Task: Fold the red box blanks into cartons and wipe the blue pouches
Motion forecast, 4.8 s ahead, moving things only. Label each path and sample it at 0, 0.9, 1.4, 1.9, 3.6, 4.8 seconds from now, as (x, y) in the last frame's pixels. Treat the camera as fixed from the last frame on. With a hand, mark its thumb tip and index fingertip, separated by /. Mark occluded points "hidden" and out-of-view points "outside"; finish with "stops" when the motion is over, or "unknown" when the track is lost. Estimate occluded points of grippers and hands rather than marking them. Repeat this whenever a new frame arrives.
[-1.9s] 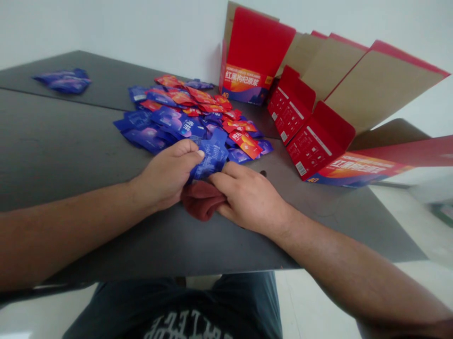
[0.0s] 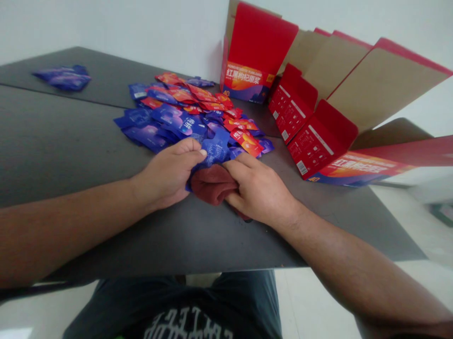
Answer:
reddish-brown cloth: (214, 186) (232, 162) (238, 155) (198, 206) (251, 155) (243, 151)
blue pouch: (210, 158) (207, 179) (208, 180) (211, 161) (17, 81) (1, 70)
left hand: (211, 157)/(200, 158) (217, 161)/(205, 160) (216, 164)/(205, 164) (208, 158)/(200, 160) (35, 69)/(24, 61) (180, 124)/(192, 111)
right hand: (224, 188)/(221, 182) (239, 172)/(237, 166) (244, 167)/(243, 161) (213, 201)/(208, 193) (244, 151)/(242, 145) (244, 156)/(239, 149)

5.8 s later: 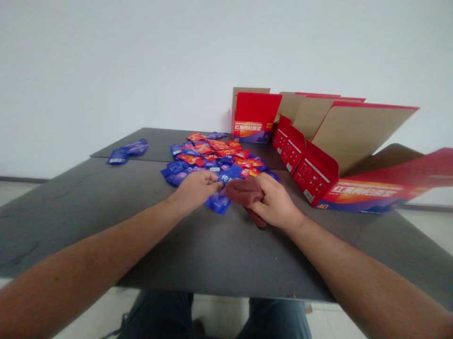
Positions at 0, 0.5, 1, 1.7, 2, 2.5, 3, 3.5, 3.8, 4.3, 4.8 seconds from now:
reddish-brown cloth: (245, 193) (245, 194) (245, 193) (244, 196) (244, 194) (236, 210) (244, 195) (238, 204) (238, 203) (246, 193) (240, 199)
blue pouch: (222, 195) (226, 206) (225, 209) (224, 211) (224, 210) (223, 210) (224, 209) (222, 217) (221, 219) (224, 213) (223, 211)
left hand: (225, 184)/(219, 188) (224, 193)/(218, 198) (224, 197)/(218, 201) (225, 198)/(218, 202) (225, 198)/(219, 202) (225, 197)/(218, 202) (224, 197)/(218, 201) (226, 202)/(220, 206) (227, 204)/(224, 207) (225, 202)/(219, 206) (223, 193)/(218, 202)
right hand: (249, 198)/(249, 194) (254, 198)/(251, 195) (253, 201)/(248, 198) (251, 203)/(248, 199) (251, 202)/(247, 198) (249, 209)/(245, 207) (251, 202)/(246, 197) (248, 205)/(246, 203) (247, 204)/(244, 200) (250, 202)/(245, 197) (247, 207)/(243, 202)

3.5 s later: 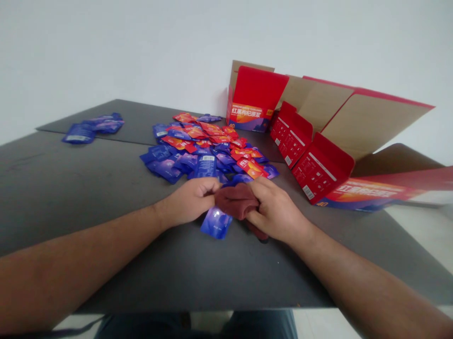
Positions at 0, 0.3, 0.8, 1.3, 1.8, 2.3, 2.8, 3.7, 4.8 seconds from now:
reddish-brown cloth: (237, 201) (237, 200) (247, 188) (240, 195) (225, 220) (230, 209) (224, 222) (228, 219) (230, 211)
blue pouch: (219, 217) (218, 219) (221, 211) (220, 210) (225, 191) stops
left hand: (223, 198)/(216, 202) (224, 200)/(220, 203) (222, 198)/(214, 202) (220, 188)/(213, 197) (220, 186)/(212, 197) (219, 184)/(211, 195) (217, 182)/(209, 190) (217, 181)/(209, 190) (217, 185)/(211, 194)
right hand: (249, 202)/(246, 200) (248, 201)/(244, 196) (250, 198)/(246, 193) (248, 204)/(243, 198) (239, 217)/(232, 208) (240, 213)/(233, 203) (239, 219)/(230, 212) (240, 217)/(235, 210) (243, 212)/(238, 205)

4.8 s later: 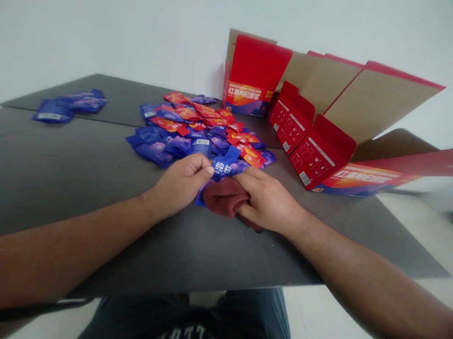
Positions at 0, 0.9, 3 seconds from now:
reddish-brown cloth: (226, 197) (228, 196) (243, 174)
blue pouch: (218, 176) (217, 179) (215, 195)
right hand: (239, 198)/(234, 191) (243, 193)/(239, 188) (246, 184)/(237, 174)

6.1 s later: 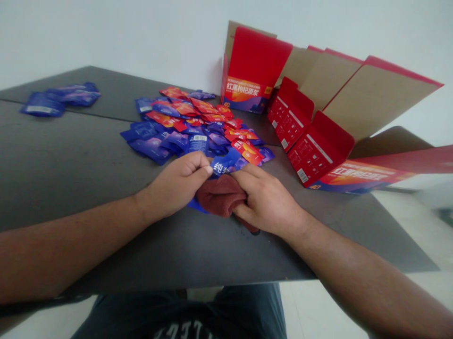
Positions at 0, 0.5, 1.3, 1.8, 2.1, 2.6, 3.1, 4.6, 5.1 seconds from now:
reddish-brown cloth: (221, 196) (244, 166) (207, 216) (216, 200) (235, 175) (237, 175) hidden (229, 181) (234, 179)
blue pouch: (216, 174) (214, 192) (216, 175) (214, 172) (210, 192) (211, 196) (210, 193) (207, 187) (210, 194)
right hand: (236, 194)/(233, 187) (246, 176)/(239, 163) (226, 208)/(221, 201) (226, 206)/(222, 197) (239, 188)/(238, 181) (242, 181)/(237, 169) unknown

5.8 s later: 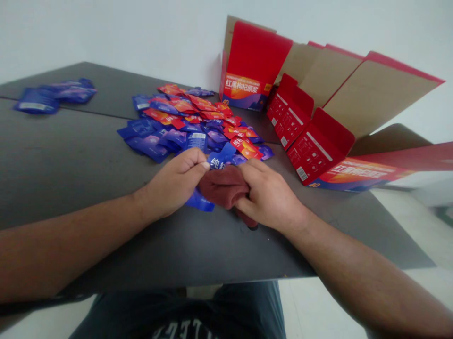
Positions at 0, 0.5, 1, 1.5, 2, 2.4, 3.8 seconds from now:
reddish-brown cloth: (224, 187) (205, 215) (229, 180) (244, 163) (227, 185) (205, 216) (239, 168)
blue pouch: (207, 181) (211, 171) (206, 187) (214, 187) (206, 189) (213, 174) (211, 188)
right hand: (233, 195)/(229, 185) (223, 207)/(220, 200) (234, 190)/(234, 184) (245, 173)/(237, 158) (237, 189)/(231, 181) (224, 209)/(220, 203) (238, 181)/(232, 172)

